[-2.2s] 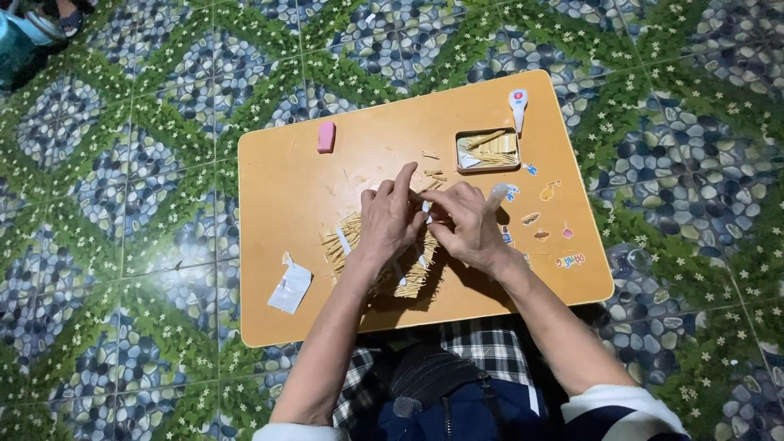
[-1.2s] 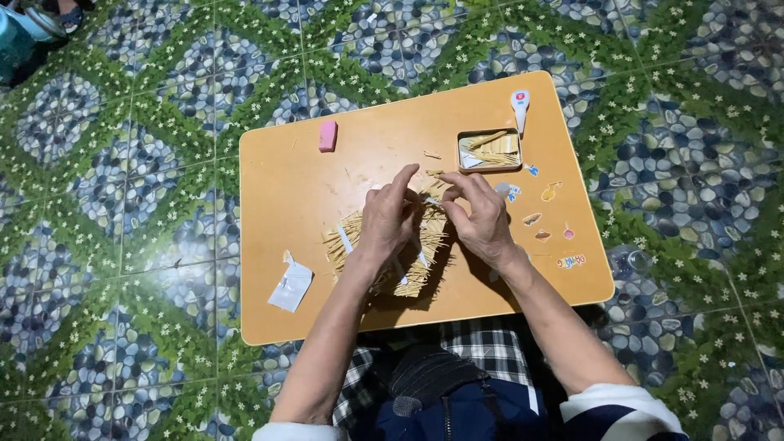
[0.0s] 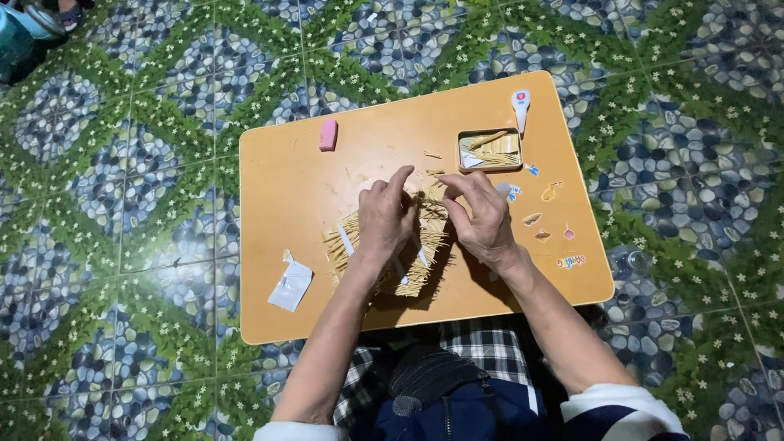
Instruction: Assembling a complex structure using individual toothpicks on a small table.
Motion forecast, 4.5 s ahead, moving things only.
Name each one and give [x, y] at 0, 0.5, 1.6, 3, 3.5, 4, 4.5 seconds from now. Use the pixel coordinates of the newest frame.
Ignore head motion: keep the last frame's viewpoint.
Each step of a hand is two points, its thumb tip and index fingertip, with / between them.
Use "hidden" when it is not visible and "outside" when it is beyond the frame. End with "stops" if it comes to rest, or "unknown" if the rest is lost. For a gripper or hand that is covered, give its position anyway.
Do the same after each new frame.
left hand: [413, 205]/[413, 165] [416, 206]/[413, 165] [414, 205]/[422, 185] [425, 217]/[425, 178] [423, 217]/[422, 170] [423, 218]/[412, 158] [423, 218]/[408, 158]
right hand: [443, 198]/[439, 179] [444, 199]/[438, 180] [447, 186]/[444, 168] [447, 218]/[435, 204] [438, 211]/[431, 174] [439, 213]/[423, 174] [444, 207]/[422, 174]

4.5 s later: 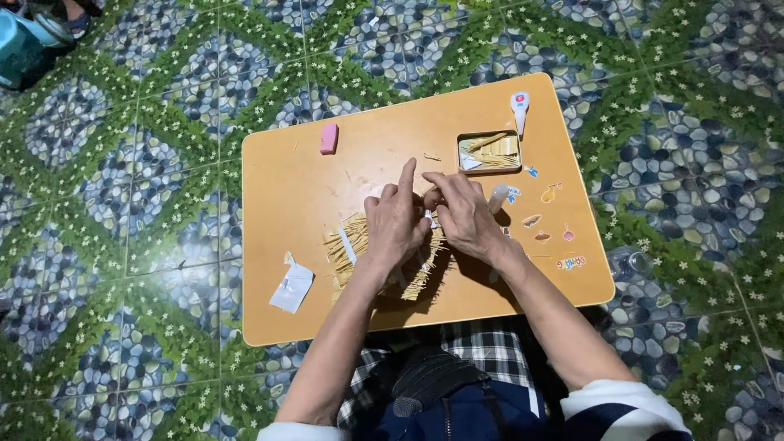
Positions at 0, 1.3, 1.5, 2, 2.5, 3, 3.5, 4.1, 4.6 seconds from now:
left hand: [424, 219]/[408, 160] [419, 211]/[415, 164] [421, 215]/[417, 166] [423, 217]/[419, 166] [424, 218]/[420, 170] [418, 202]/[418, 165] [415, 201]/[410, 160] [398, 190]/[391, 151] [422, 212]/[416, 165]
right hand: [445, 208]/[423, 175] [447, 217]/[431, 191] [447, 217]/[433, 192] [450, 212]/[437, 193] [442, 219]/[430, 202] [444, 221]/[431, 207] stops

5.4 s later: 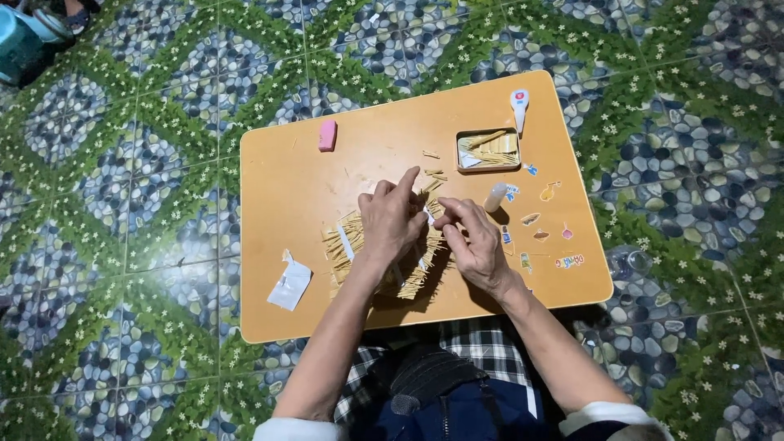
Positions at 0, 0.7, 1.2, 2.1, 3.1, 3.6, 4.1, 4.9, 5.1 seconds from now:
left hand: [423, 217]/[416, 169] [414, 201]/[412, 165] [415, 209]/[412, 166] [406, 205]/[404, 163] [402, 200]/[402, 163] [393, 200]/[391, 165] [300, 295]/[304, 281] [335, 300]/[318, 279] [328, 297]/[311, 277]
right hand: [445, 224]/[437, 200] [443, 225]/[434, 202] [436, 221]/[427, 200] [439, 224]/[431, 202] [453, 224]/[447, 203] [502, 219]/[503, 201] [477, 205]/[467, 189] [467, 231]/[458, 212] [451, 229]/[446, 211]

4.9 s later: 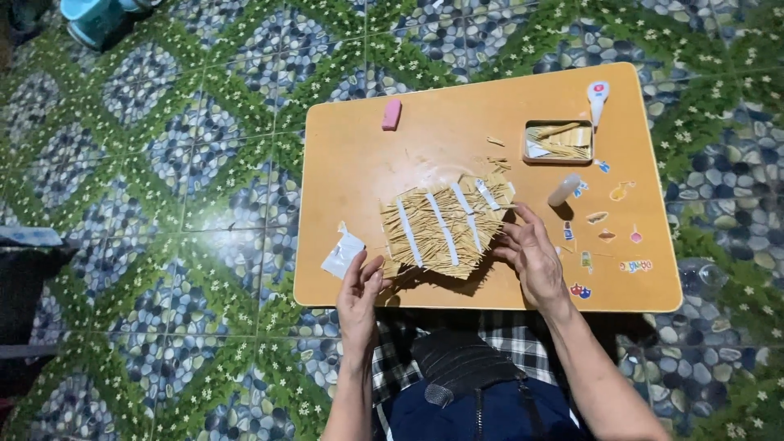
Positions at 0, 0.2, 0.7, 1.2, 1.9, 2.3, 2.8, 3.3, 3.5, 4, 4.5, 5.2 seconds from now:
toothpick structure with white paper strips: [443, 225] [443, 225] [443, 225] [443, 225] [443, 225] [443, 225] [443, 225] [443, 225] [443, 225] [425, 221] [417, 217] [374, 175]
small translucent glue bottle: [564, 190] [564, 190] [564, 190] [564, 190] [568, 157] [556, 151] [516, 145] stops
bunch of short toothpick pieces: [497, 165] [497, 165] [497, 165] [497, 165] [497, 165] [497, 165] [497, 165] [513, 196] [528, 210] hidden hidden hidden
left hand: [378, 276]/[361, 253] [372, 272]/[355, 251] [359, 265]/[337, 246] [352, 280]/[335, 259] [352, 278]/[338, 258] [353, 280]/[339, 260] [360, 281]/[342, 260] [366, 279]/[348, 256] [370, 277]/[344, 250] [383, 271]/[359, 247] [364, 268]/[341, 242] [324, 238]/[299, 209]
right hand: [530, 221]/[516, 201] [514, 216]/[505, 198] [519, 200]/[517, 192] [483, 154]/[473, 142] [546, 171]/[562, 165] [543, 148]/[556, 135] [507, 148]/[521, 125] [512, 198]/[507, 191] [528, 208]/[525, 200] [492, 223]/[483, 193] [488, 220]/[480, 189] [463, 175]/[451, 143]

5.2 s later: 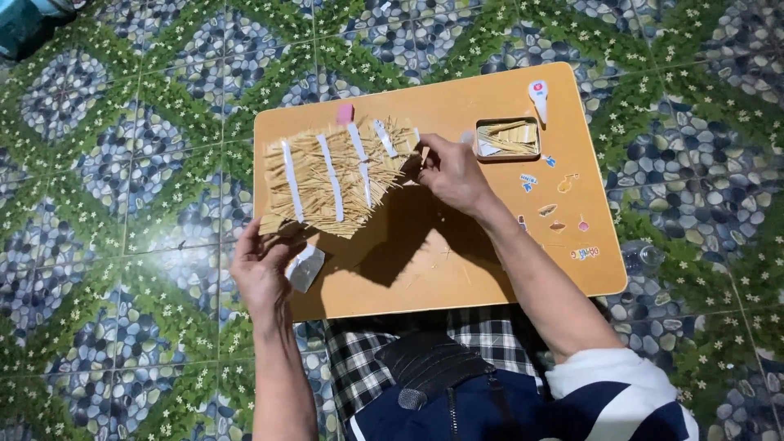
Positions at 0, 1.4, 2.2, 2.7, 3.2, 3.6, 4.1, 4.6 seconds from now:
toothpick structure with white paper strips: [336, 175] [285, 188] [312, 186] [334, 192] [341, 198] [323, 203] [323, 206] [332, 203]
left hand: [290, 246]/[262, 219] [246, 259]/[217, 237] [259, 256]/[232, 237] [277, 256]/[251, 233] [285, 259]/[258, 236] [273, 266]/[247, 245] stops
right hand: [423, 178]/[411, 148] [436, 202]/[432, 198] [400, 271]/[406, 273] [419, 268]/[414, 265] [442, 235]/[450, 228] [463, 210]/[462, 211] [452, 214]/[459, 216] [448, 200]/[446, 202]

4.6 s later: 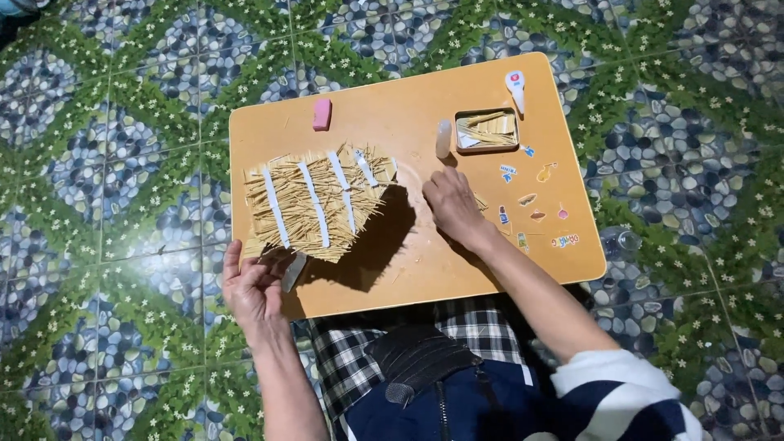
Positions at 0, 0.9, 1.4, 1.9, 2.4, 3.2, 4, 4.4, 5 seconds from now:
toothpick structure with white paper strips: [317, 202] [233, 197] [354, 206] [362, 202] [365, 200] stops
small white packet: [293, 272] [293, 272] [293, 272] [293, 272] [280, 264] [270, 257] [295, 255] [289, 266] [284, 271]
left hand: [261, 269]/[234, 249] [199, 278]/[164, 257] [294, 265]/[266, 244] [309, 259]/[279, 238] [305, 248]/[290, 225] [297, 271]/[284, 264] [296, 241]/[287, 242] [278, 244]/[274, 231] [386, 270]/[386, 258]
right hand: [434, 196]/[432, 198] [437, 237]/[441, 231] [479, 202]/[478, 203] [472, 204]/[468, 198] [465, 219]/[469, 228] [486, 220]/[477, 223] [485, 222]/[477, 219] [488, 222]/[478, 217] [474, 246]/[476, 227]

